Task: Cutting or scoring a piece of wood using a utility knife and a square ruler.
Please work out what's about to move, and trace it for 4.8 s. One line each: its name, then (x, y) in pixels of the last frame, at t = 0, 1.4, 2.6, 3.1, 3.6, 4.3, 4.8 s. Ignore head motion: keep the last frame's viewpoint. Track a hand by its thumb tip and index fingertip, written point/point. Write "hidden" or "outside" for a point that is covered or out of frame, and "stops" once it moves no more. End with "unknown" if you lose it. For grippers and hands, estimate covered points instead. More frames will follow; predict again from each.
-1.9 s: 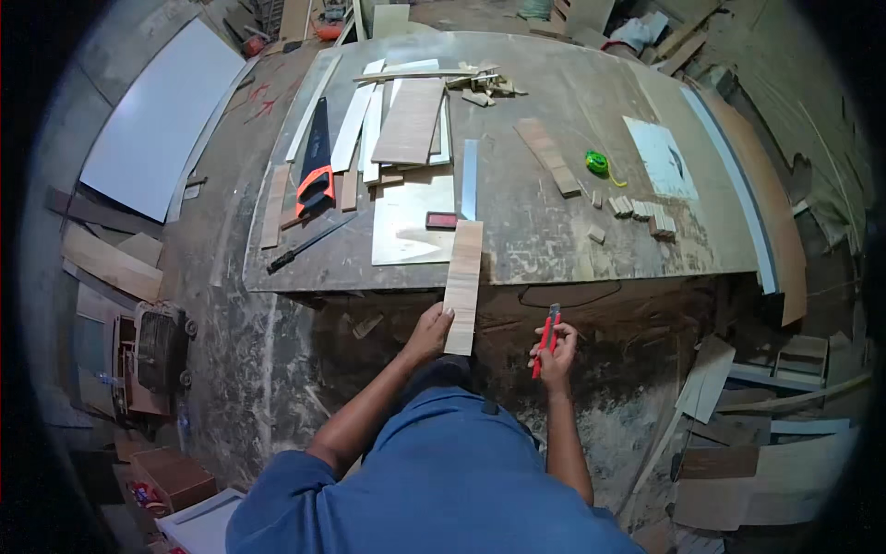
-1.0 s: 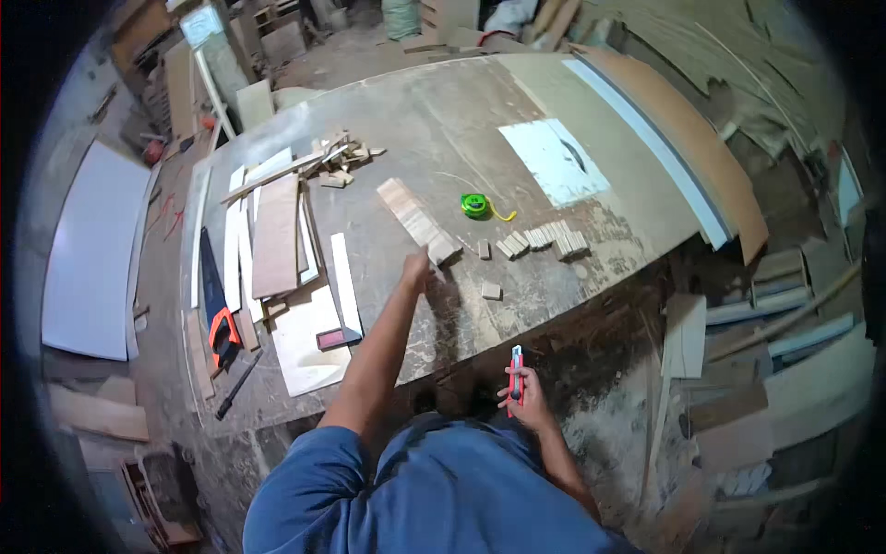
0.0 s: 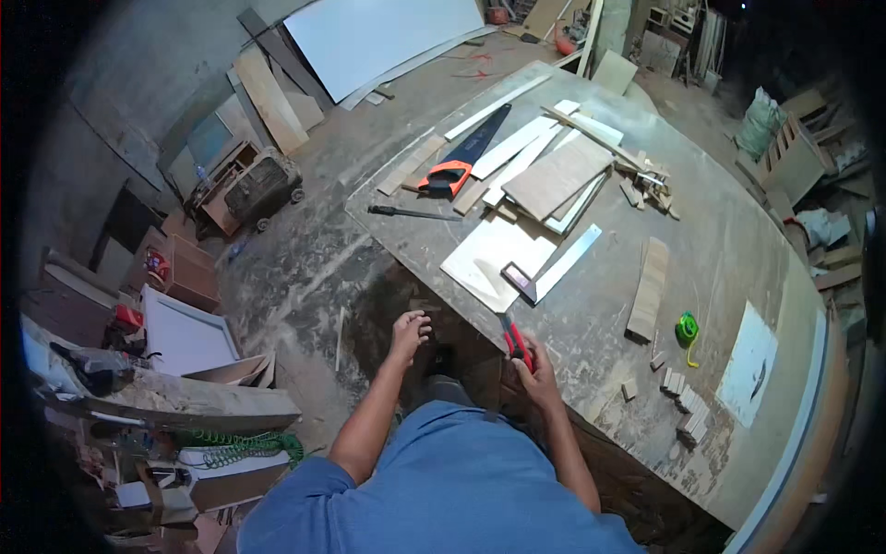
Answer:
red utility knife: (515, 341) (488, 293) (556, 331) (538, 348) (548, 336) (568, 346) (576, 344)
light plywood strip: (411, 163) (370, 141) (518, 266) (535, 241) (538, 231) (545, 251) (536, 257)
left hand: (420, 317)/(423, 313) (391, 200)/(388, 190) (504, 290)/(511, 303) (517, 267)/(524, 282) (517, 254)/(526, 271) (527, 276)/(531, 296) (516, 279)/(525, 295)
right hand: (516, 359)/(523, 335) (471, 302)/(479, 306) (527, 339)/(539, 336) (524, 352)/(556, 361) (534, 343)/(569, 354) (554, 353)/(584, 365) (560, 347)/(587, 364)

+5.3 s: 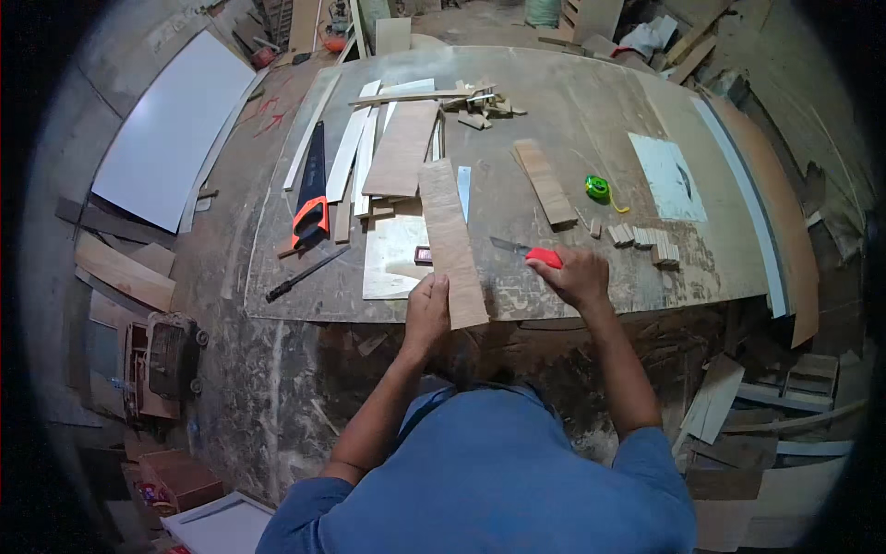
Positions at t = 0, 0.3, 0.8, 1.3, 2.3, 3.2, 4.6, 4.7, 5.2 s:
red utility knife: (536, 255) (522, 279) (543, 270) (576, 258) (586, 235) (550, 261) (556, 259) (522, 307) (539, 277)
light plywood strip: (451, 242) (454, 246) (485, 263) (507, 271) (504, 281) (497, 282) (497, 270) stops
left hand: (440, 276)/(456, 285) (444, 280)/(455, 291) (466, 295)/(479, 305) (481, 303)/(490, 316) (468, 317)/(469, 328) (457, 321)/(460, 327) (469, 303)/(480, 313) (463, 303)/(474, 313) (464, 302)/(481, 307)
right hand: (531, 264)/(560, 262) (516, 292)/(547, 283) (536, 285)/(564, 277) (563, 274)/(585, 271) (578, 240)/(600, 250) (548, 273)/(581, 257) (550, 274)/(581, 259) (528, 320)/(555, 295) (540, 290)/(569, 269)

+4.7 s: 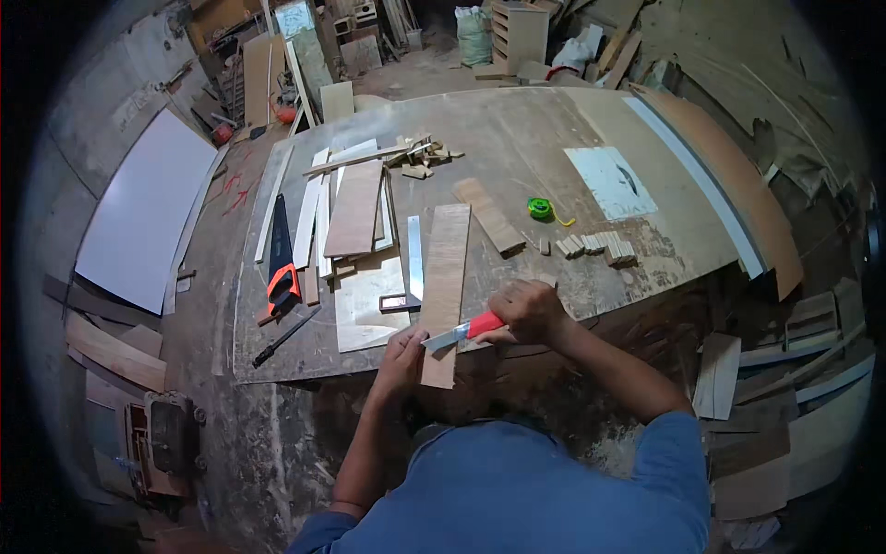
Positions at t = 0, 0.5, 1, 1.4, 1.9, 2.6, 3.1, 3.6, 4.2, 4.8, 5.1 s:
red utility knife: (475, 327) (485, 297) (479, 297) (513, 249) (526, 240) (483, 309) (475, 326) (489, 320) (495, 331) (559, 264) (530, 289)
light plywood strip: (444, 294) (444, 295) (441, 296) (441, 293) (441, 285) (442, 266) (439, 274) (437, 269) (439, 257) (481, 295) (423, 358)
left hand: (421, 333)/(434, 342) (420, 332)/(439, 335) (416, 334)/(433, 335) (417, 331)/(433, 333) (418, 320)/(437, 320) (422, 300)/(432, 315) (417, 314)/(432, 319) (419, 306)/(436, 309) (423, 289)/(438, 299) (441, 345)/(439, 315) (422, 314)/(416, 305)
right hand: (483, 338)/(504, 310) (488, 308)/(513, 284) (482, 310)/(510, 286) (515, 255)/(542, 246) (522, 253)/(550, 245) (488, 325)/(521, 293) (485, 338)/(510, 311) (494, 339)/(521, 310) (495, 348)/(523, 319) (545, 267)/(552, 261) (515, 297)/(526, 303)

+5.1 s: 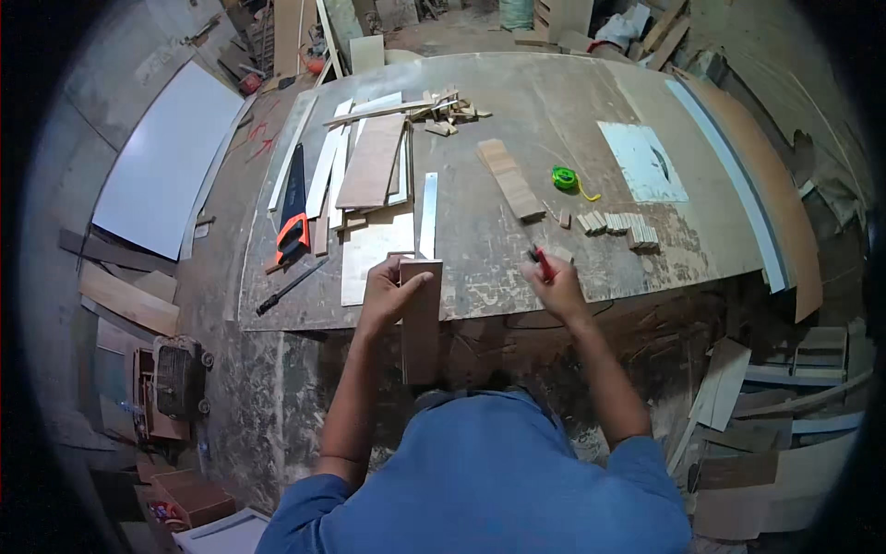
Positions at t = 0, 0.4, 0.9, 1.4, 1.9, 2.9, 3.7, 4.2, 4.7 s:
red utility knife: (543, 263) (498, 293) (530, 287) (514, 307) (485, 294) (416, 281) (383, 313) (377, 307) (396, 281)
light plywood strip: (421, 321) (449, 316) (473, 309) (463, 309) (429, 293) (356, 281) (317, 245) (317, 241) (325, 245)
left hand: (426, 276)/(420, 266) (431, 245)/(432, 248) (451, 282)/(460, 285) (437, 262)/(440, 258) (399, 262)/(404, 260) (347, 284)/(354, 280) (311, 274)/(325, 260) stops
right hand: (525, 270)/(537, 277) (466, 329)/(489, 328) (488, 316)/(512, 320) (477, 324)/(499, 333) (443, 308)/(465, 318) (374, 305)/(393, 308) (370, 326)/(411, 317) (365, 320)/(406, 307) (381, 292)/(420, 284)

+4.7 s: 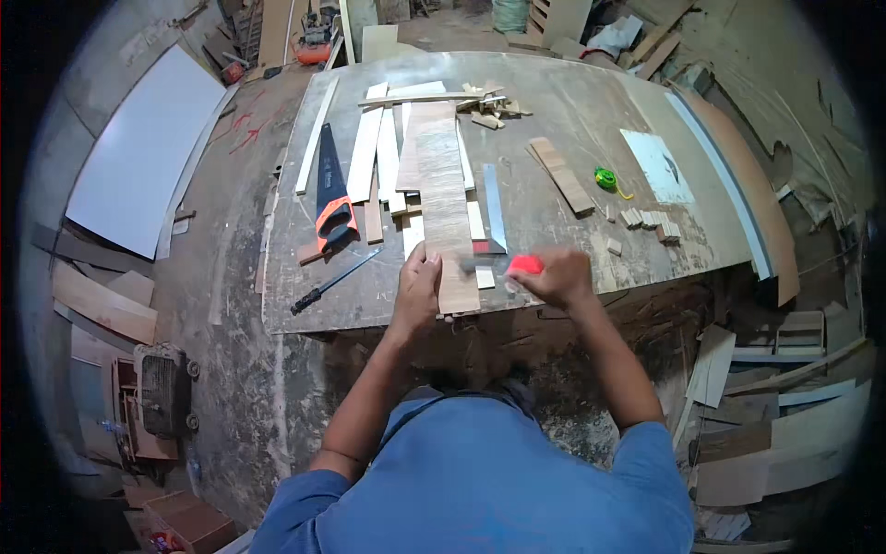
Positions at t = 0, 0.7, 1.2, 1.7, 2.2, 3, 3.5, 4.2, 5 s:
red utility knife: (516, 265) (537, 253) (522, 277) (518, 291) (514, 296) (509, 283) (518, 272) (513, 273) (542, 251)
light plywood strip: (448, 224) (438, 240) (439, 258) (439, 262) (441, 262) (437, 263) (450, 263) (461, 263) (510, 254)
left hand: (434, 250)/(449, 244) (430, 271)/(442, 265) (430, 286)/(440, 283) (430, 290)/(443, 286) (431, 288)/(442, 291) (429, 289)/(440, 294) (439, 295)/(452, 294) (444, 297)/(458, 291) (488, 288)/(497, 282)
right hand: (507, 275)/(537, 267) (539, 251)/(538, 230) (516, 269)/(524, 259) (508, 280)/(518, 272) (505, 289)/(514, 283) (503, 293)/(511, 262) (508, 282)/(527, 275) (500, 280)/(522, 271) (533, 259)/(556, 250)

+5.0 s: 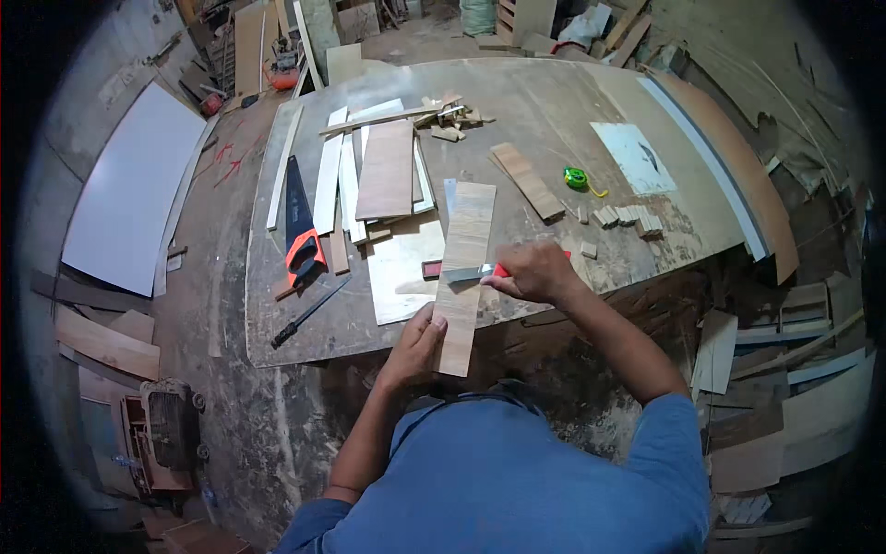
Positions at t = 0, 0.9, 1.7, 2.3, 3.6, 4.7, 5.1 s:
red utility knife: (498, 271) (594, 208) (570, 255) (608, 187) (609, 214) (579, 261) (587, 246)
light plywood strip: (462, 278) (522, 265) (537, 273) (540, 288) (550, 293) (536, 293) (528, 294)
left hand: (440, 316)/(453, 307) (512, 311)/(517, 299) (525, 301)/(536, 318) (526, 319)/(530, 335) (545, 323)/(538, 331) (527, 330)/(526, 335) (512, 330)/(517, 341)
right hand: (488, 281)/(514, 268) (582, 214)/(598, 211) (566, 265)/(580, 249) (594, 198)/(610, 201) (598, 220)/(617, 218) (576, 267)/(592, 254) (578, 257)/(597, 245)

